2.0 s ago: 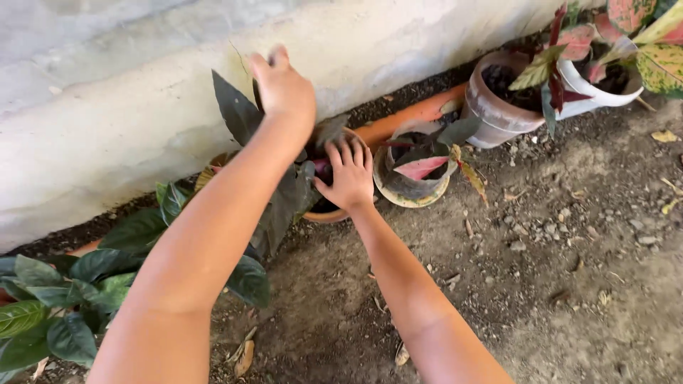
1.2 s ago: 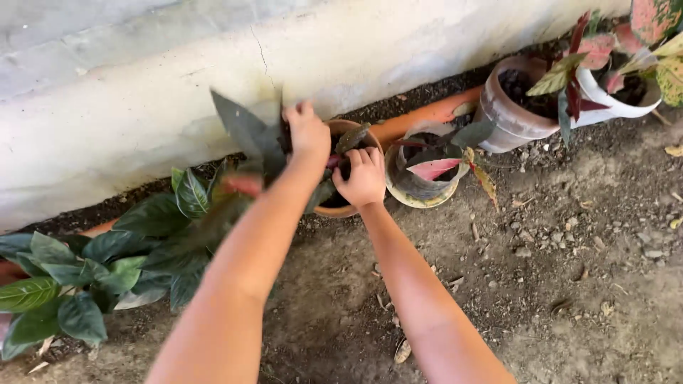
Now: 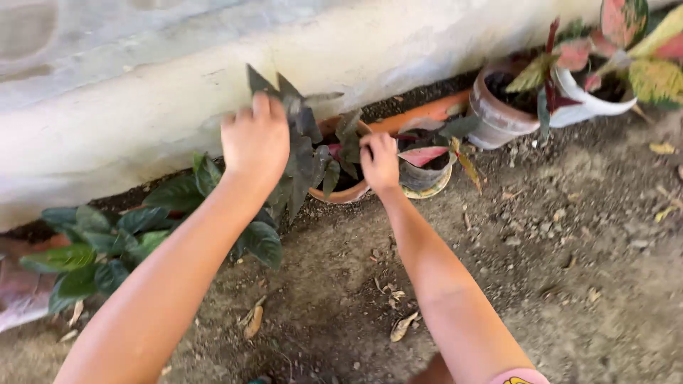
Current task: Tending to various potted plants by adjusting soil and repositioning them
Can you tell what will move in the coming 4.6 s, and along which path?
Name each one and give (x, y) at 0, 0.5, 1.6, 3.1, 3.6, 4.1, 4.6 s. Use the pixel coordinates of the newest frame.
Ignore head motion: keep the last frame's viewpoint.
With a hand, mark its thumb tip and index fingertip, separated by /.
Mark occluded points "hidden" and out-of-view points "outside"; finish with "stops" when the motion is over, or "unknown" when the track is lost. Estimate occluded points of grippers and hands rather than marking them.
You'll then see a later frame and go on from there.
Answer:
green-handled garden trowel: (299, 99) (160, 252) (350, 216) (420, 181) (400, 179) (393, 162) (384, 143)
left hand: (272, 116)/(271, 109) (153, 288)/(134, 269) (337, 233)/(334, 216) (414, 183)/(405, 185) (392, 182)/(387, 185) (397, 168)/(391, 172) (358, 141)/(354, 148)
right hand: (363, 147)/(360, 143) (348, 130)/(351, 110) (442, 170)/(432, 154) (454, 163)/(439, 157) (448, 168)/(433, 161) (447, 168)/(433, 160) (469, 129)/(465, 128)

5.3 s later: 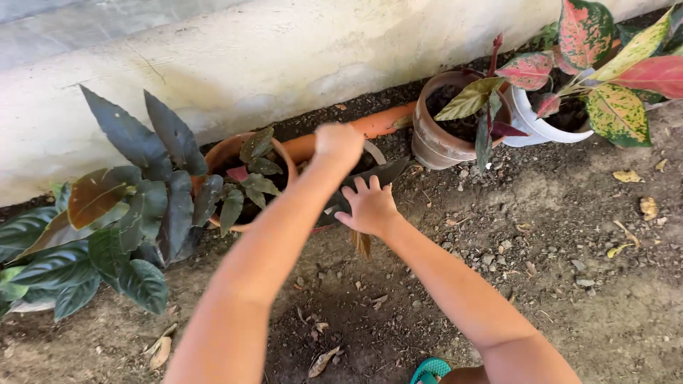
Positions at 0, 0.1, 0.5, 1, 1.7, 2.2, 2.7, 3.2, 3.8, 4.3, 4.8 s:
green-handled garden trowel: hidden hidden hidden hidden (336, 139) (324, 148) (309, 157) (316, 143) (394, 136) (446, 131) (456, 101)
left hand: (345, 146)/(344, 153) (347, 152)/(346, 158) (341, 148)/(339, 157) (334, 151)/(332, 156) (316, 139)/(316, 131) (312, 159)/(311, 146) (297, 164)/(297, 151) (316, 163)/(301, 152) (439, 135)/(439, 137) (437, 117)/(432, 121) (456, 104)/(447, 105)
right hand: (338, 215)/(348, 190) (337, 214)/(347, 191) (340, 216)/(348, 191) (335, 217)/(349, 191) (362, 178)/(364, 168) (423, 148)/(417, 145) (445, 164)/(446, 157) (455, 174)/(456, 158) (491, 136)/(486, 117) (481, 155)/(494, 126) (482, 150)/(495, 124)

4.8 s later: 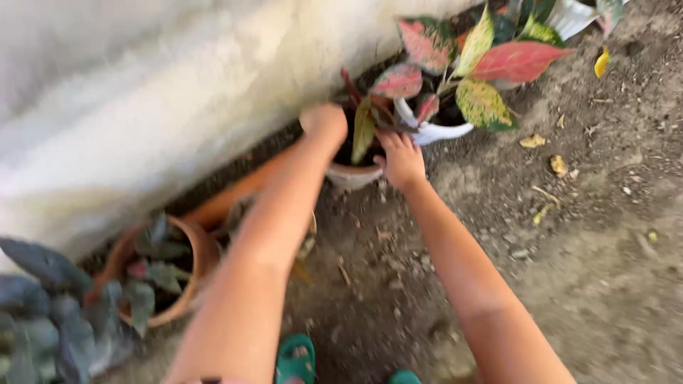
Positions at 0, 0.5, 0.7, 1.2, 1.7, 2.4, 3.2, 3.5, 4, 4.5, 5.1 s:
green-handled garden trowel: (336, 129) (337, 100) (336, 108) (333, 127) (330, 148) hidden hidden hidden (301, 154) (294, 166) (306, 226)
left hand: (333, 135)/(329, 136) (334, 124)/(333, 131) (325, 101)/(323, 107) (327, 113)/(327, 119) (309, 146)/(308, 151) (340, 144)/(334, 148) (304, 146)/(304, 153) (315, 145)/(313, 150) (295, 171)/(292, 150) (291, 176)/(281, 160) (318, 258)/(312, 265)
right hand: (375, 164)/(378, 137) (378, 166)/(378, 142) (379, 166)/(379, 141) (381, 169)/(380, 148) (392, 159)/(389, 158) (391, 113)/(387, 127) (393, 143)/(381, 144) (368, 178)/(358, 176) (356, 203)/(350, 206) (353, 208)/(347, 206) (338, 222)/(338, 197)

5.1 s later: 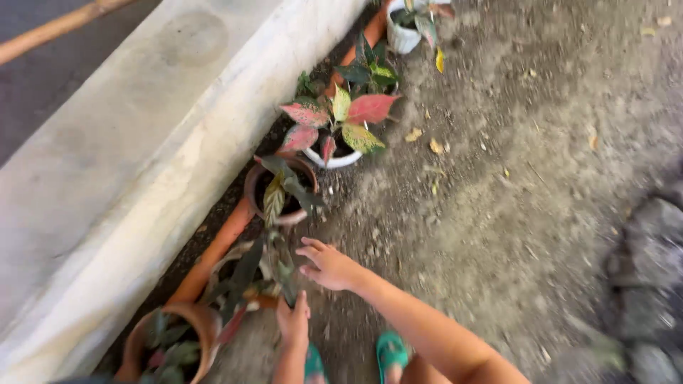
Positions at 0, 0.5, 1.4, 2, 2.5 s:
green-handled garden trowel: (283, 271) (296, 345) (436, 213) (373, 170) (369, 214)
left hand: (300, 289)/(298, 295) (317, 340)/(314, 349) (480, 221)/(479, 228) (404, 179)/(400, 177) (411, 221)/(398, 217)
right hand: (300, 268)/(294, 250) (437, 262)/(419, 238) (500, 128)/(477, 126) (381, 163)/(368, 156) (366, 167)/(351, 168)

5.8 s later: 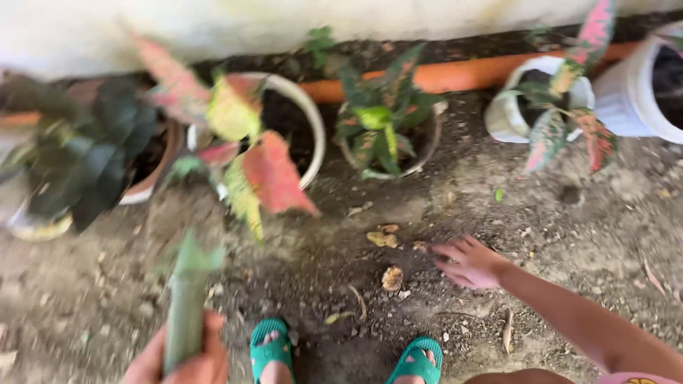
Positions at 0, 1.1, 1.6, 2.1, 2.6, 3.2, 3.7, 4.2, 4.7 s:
green-handled garden trowel: (189, 272) (59, 285) (83, 264) (114, 250) (141, 228) (247, 155) (254, 154) (262, 168) (255, 158)
small dried orange leaf: hidden (244, 119) (244, 81) (313, 167) (363, 229) stops
left hand: (214, 362)/(225, 320) (92, 358)/(113, 316) (122, 336)/(140, 301) (119, 310)/(158, 277) (136, 261)/(135, 234) (233, 158)/(238, 151) (234, 164)/(246, 158) (236, 163)/(241, 170) (247, 148)/(250, 157)
right hand: (449, 277)/(434, 263) (189, 177)/(180, 165) (264, 85)/(246, 80) (329, 223)/(324, 209) (216, 106)/(201, 86) (258, 88)/(262, 83) (260, 86)/(261, 84) (256, 88)/(258, 85) (266, 88)/(264, 84)

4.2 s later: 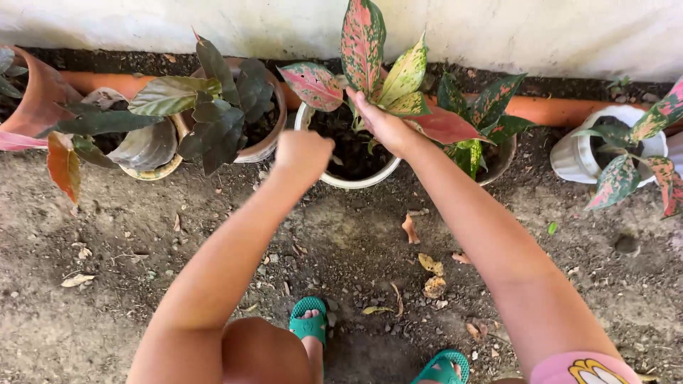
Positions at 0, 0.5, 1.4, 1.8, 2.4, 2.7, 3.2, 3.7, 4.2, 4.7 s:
green-handled garden trowel: (334, 158) (329, 149) (321, 133) (316, 124) (244, 94) (292, 19) (342, 79) (370, 114) stops
left hand: (314, 149)/(315, 157) (321, 139)/(320, 147) (302, 131)/(307, 137) (306, 127)/(300, 129) (235, 110)/(231, 99) (280, 49)/(265, 32) (353, 101)/(351, 104) (354, 111)/(356, 112) (350, 118)/(348, 116) (338, 117)/(351, 114)
right hand: (357, 87)/(348, 85) (361, 88)/(351, 85) (360, 88)/(350, 85) (361, 83)/(349, 81) (420, 130)/(413, 119) (325, 106)/(334, 121) (302, 172)/(312, 150) (314, 170)/(319, 159) (332, 177)/(331, 155) (429, 193)/(426, 171)

